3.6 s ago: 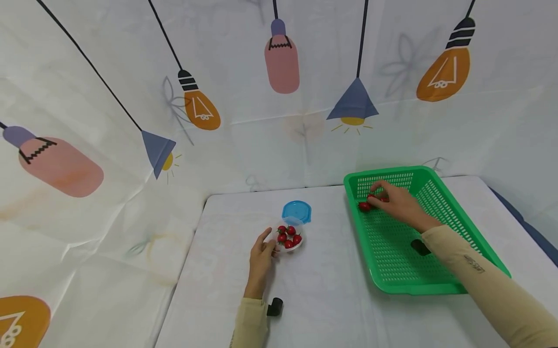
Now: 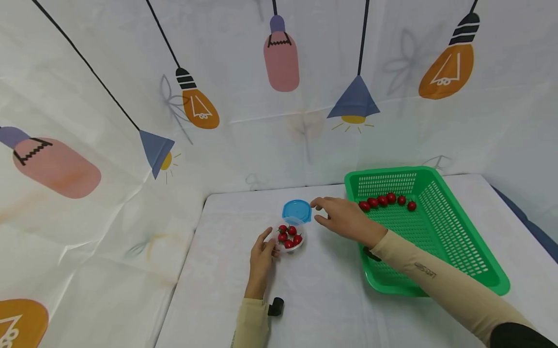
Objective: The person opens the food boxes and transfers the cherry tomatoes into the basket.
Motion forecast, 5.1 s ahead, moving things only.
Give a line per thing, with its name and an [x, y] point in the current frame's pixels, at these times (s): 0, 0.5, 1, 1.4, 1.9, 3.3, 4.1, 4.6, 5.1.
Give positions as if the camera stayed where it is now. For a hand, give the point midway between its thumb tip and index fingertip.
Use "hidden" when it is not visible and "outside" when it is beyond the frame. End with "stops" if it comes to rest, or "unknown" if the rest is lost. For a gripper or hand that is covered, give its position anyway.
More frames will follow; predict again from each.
red cherry tomato: [282, 229] [282, 229] [282, 229] [282, 229] [282, 229] [282, 229] [287, 230] [288, 223] [301, 206]
right hand: [315, 215] [297, 217] [291, 231] [290, 237] [290, 237] [290, 235] [288, 234] [287, 227] [301, 209]

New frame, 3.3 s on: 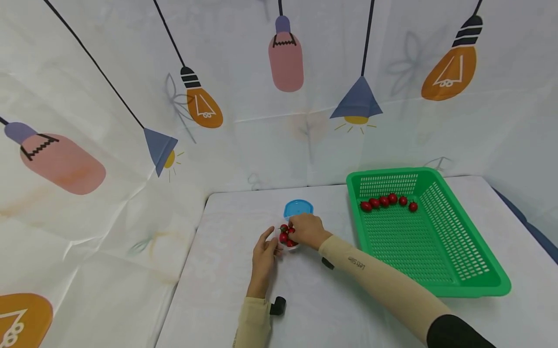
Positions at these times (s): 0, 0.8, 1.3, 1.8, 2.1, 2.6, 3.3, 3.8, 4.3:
red cherry tomato: [284, 228] [289, 230] [290, 222] [304, 205] [313, 200] [336, 182] [366, 195] [366, 205] [366, 207]
right hand: [292, 234] [290, 233] [289, 226] [304, 208] [313, 202] [339, 185] [369, 197] [369, 209] [370, 211]

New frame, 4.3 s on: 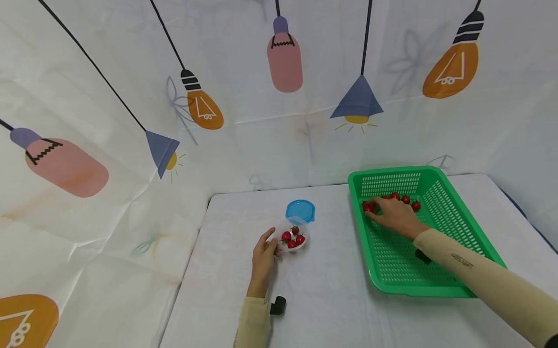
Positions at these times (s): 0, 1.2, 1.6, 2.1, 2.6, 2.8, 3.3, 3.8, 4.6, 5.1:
right hand: [372, 211] [369, 208] [360, 198] [327, 214] [311, 227] [309, 224] [301, 224] [297, 239] [296, 247] [296, 249]

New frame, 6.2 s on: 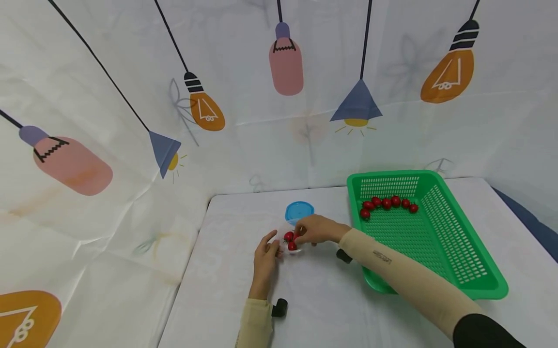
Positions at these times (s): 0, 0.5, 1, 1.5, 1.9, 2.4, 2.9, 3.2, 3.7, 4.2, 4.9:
red cherry tomato: [298, 233] [300, 222] [307, 217] [319, 207] [328, 197] [354, 196] [372, 203] [375, 208] [376, 214] stops
right hand: [296, 244] [300, 230] [307, 220] [318, 211] [329, 201] [356, 199] [373, 205] [377, 211] [378, 216] [377, 216] [370, 201]

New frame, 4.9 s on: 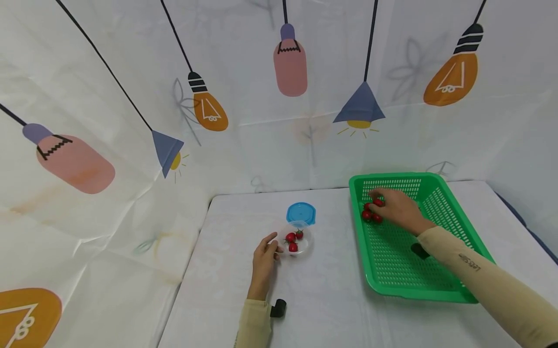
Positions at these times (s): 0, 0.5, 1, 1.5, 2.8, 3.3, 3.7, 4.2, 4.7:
right hand: [372, 202] [350, 201] [331, 201] [316, 209] [293, 245] [291, 250] stops

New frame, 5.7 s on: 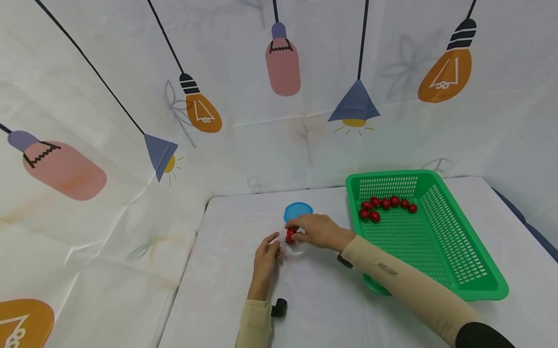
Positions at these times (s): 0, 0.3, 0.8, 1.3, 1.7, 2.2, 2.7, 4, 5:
red cherry tomato: [292, 232] [297, 223] [312, 210] [333, 203] [354, 200] [376, 200] [384, 210] [387, 213] hidden
right hand: [290, 237] [296, 228] [311, 214] [333, 207] [355, 204] [378, 204] [386, 216] [386, 208] [356, 201]

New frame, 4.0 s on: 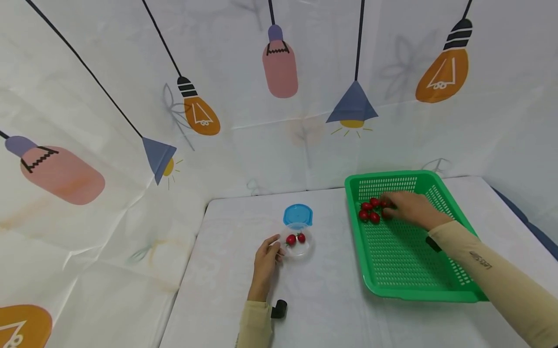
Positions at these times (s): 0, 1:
right hand: [385, 209] [355, 202]

